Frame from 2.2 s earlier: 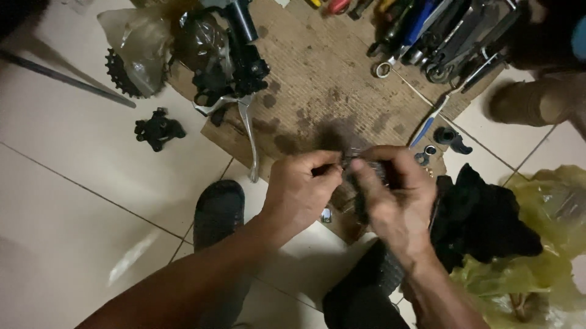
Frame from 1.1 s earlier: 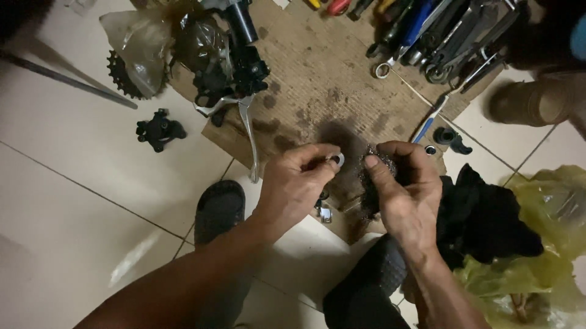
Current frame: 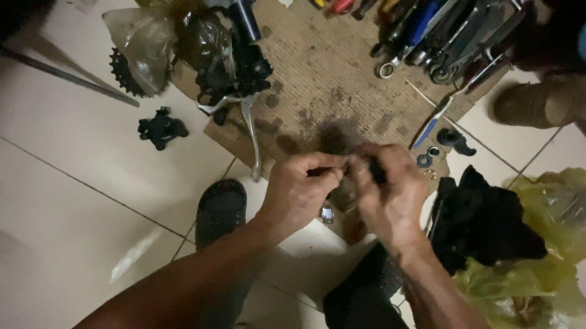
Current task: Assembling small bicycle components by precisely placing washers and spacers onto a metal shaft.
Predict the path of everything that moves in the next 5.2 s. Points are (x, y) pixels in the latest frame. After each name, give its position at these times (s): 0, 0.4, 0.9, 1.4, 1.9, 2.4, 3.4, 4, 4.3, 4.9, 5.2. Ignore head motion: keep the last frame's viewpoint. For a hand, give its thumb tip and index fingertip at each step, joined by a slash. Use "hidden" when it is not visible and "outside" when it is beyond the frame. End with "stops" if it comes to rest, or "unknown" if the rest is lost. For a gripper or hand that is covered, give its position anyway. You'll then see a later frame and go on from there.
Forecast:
small silver metal washer: (344, 166) (339, 164) (342, 165) (342, 163) (347, 160) (341, 158) (344, 159) (341, 162) (340, 163) (341, 155) (340, 155)
left hand: (337, 171)/(341, 161) (344, 171)/(340, 157) (339, 174)/(343, 162) (339, 170)/(342, 155) (341, 167)/(346, 154) (343, 160)/(343, 145) (340, 169)/(341, 155) (341, 174)/(346, 158) (337, 172)/(340, 157) (335, 163)/(341, 148) (336, 157)/(341, 143)
right hand: (354, 156)/(358, 149) (348, 160)/(355, 153) (352, 158)/(353, 154) (354, 155)/(355, 152) (371, 147)/(373, 143) (348, 160)/(357, 145) (360, 156)/(363, 146) (351, 158)/(353, 152) (348, 161)/(351, 156) (371, 154)/(376, 146) (369, 159)/(377, 146)

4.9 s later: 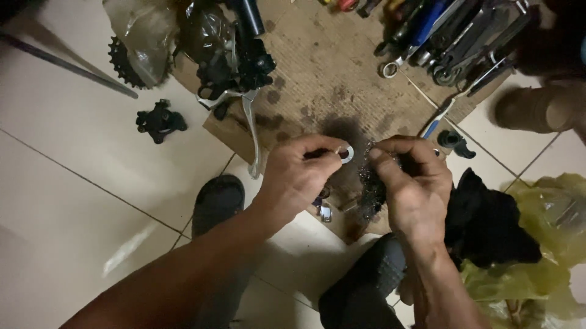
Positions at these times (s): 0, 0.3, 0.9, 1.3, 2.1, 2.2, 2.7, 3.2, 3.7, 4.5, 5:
small silver metal washer: (344, 154) (343, 154) (344, 157) (346, 154) (348, 158) (349, 157) (356, 157) (346, 148) (342, 154) (342, 161) (348, 160)
steel wool scouring pad: (374, 181) (372, 184) (367, 172) (382, 173) (368, 173) (369, 174) (377, 187) (372, 194) (360, 189) (368, 175) (381, 175)
left hand: (337, 161)/(344, 147) (339, 156)/(344, 142) (341, 160)/(345, 148) (336, 159)/(345, 146) (349, 164)/(349, 155) (349, 166)/(345, 157) (358, 168)/(355, 143) (347, 149)/(348, 139) (337, 154)/(343, 150) (342, 171)/(343, 158) (344, 173)/(344, 159)
right hand: (374, 153)/(379, 145) (371, 158)/(380, 146) (350, 157)/(353, 152) (389, 147)/(398, 136) (354, 164)/(363, 151) (355, 166)/(361, 155) (366, 166)/(376, 151) (356, 175)/(368, 156) (352, 173)/(361, 155) (355, 158)/(356, 153) (364, 159)/(366, 154)

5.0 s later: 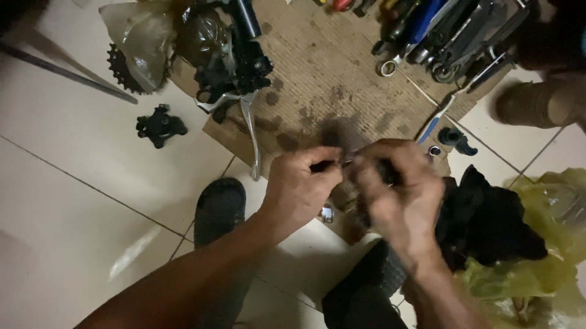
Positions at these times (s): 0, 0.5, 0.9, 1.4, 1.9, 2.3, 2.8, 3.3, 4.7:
steel wool scouring pad: (376, 175) (366, 167) (380, 165) (363, 171) (375, 167) (360, 185) (374, 169) (366, 173) (366, 174)
left hand: (340, 173)/(340, 160) (335, 167)/(338, 154) (329, 169)/(336, 156) (342, 164)/(338, 152) (332, 163)/(337, 151) (335, 167)/(337, 154) (331, 166)/(337, 157) (338, 164)/(340, 157) (333, 170)/(341, 159)
right hand: (359, 159)/(360, 154) (351, 153)/(354, 149) (365, 152)/(368, 146) (342, 157)/(346, 154) (362, 146)/(367, 141) (350, 162)/(355, 152) (362, 156)/(363, 149) (349, 158)/(352, 156) (350, 160)/(354, 158)

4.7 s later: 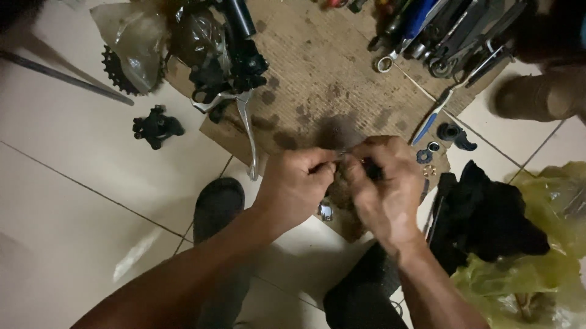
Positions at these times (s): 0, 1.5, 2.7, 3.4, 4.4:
steel wool scouring pad: (365, 170) (362, 169) (362, 185) (372, 171) (369, 179)
left hand: (331, 166)/(340, 156) (338, 163)/(337, 153) (334, 147)/(338, 142) (340, 156)/(341, 145) (331, 153)/(339, 137)
right hand: (349, 156)/(352, 154) (343, 152)/(345, 149) (353, 153)/(360, 143) (356, 152)/(359, 148) (354, 167)/(363, 152)

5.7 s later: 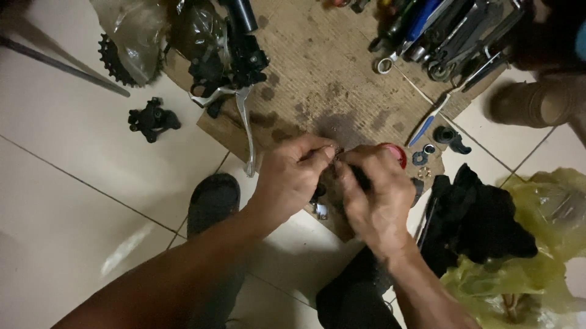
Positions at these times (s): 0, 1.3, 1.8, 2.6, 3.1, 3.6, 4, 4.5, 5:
steel wool scouring pad: (357, 177) (359, 176) (361, 179) (361, 179) (358, 172) (372, 166) (374, 170) (360, 175) (382, 169)
left hand: (330, 146)/(330, 141) (326, 148)/(326, 142) (324, 143)/(329, 134) (323, 146)/(329, 142) (324, 146)/(333, 139) (329, 151)/(338, 145) (329, 149)/(335, 144) (325, 147)/(330, 140) (328, 149)/(337, 150)
right hand: (339, 162)/(341, 155) (338, 159)/(341, 157) (345, 160)/(349, 156) (343, 166)/(347, 163) (341, 158)/(342, 159) (351, 147)/(355, 145) (353, 163)/(354, 155) (341, 168)/(342, 166) (357, 153)/(359, 152)

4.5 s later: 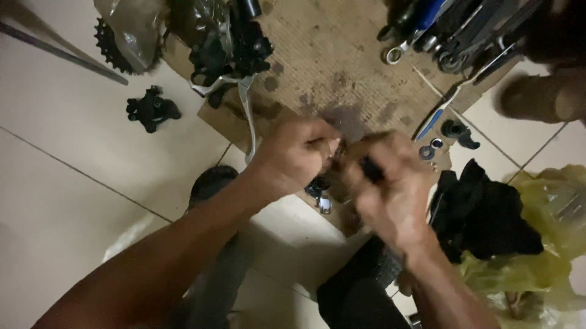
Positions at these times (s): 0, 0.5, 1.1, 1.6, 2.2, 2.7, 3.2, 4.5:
small silver metal washer: (336, 148) (338, 150) (337, 143) (338, 147) (339, 150) (343, 150) (337, 155) (317, 155)
steel wool scouring pad: (369, 170) (392, 165) (387, 169) (391, 168) (379, 161) (381, 167) (365, 176) (384, 178)
left hand: (332, 140)/(337, 133) (335, 142)/(344, 144) (331, 137)/(341, 133) (333, 145)/(345, 144) (327, 147)/(341, 148) (336, 144)/(348, 144) (335, 151)/(342, 146) (313, 154)/(320, 151)
right hand: (349, 163)/(350, 161) (367, 147)/(369, 146) (369, 149)/(375, 144) (372, 150)/(372, 151) (361, 148)/(358, 144) (362, 157)/(365, 154) (352, 169)/(348, 164) (386, 149)/(393, 141)

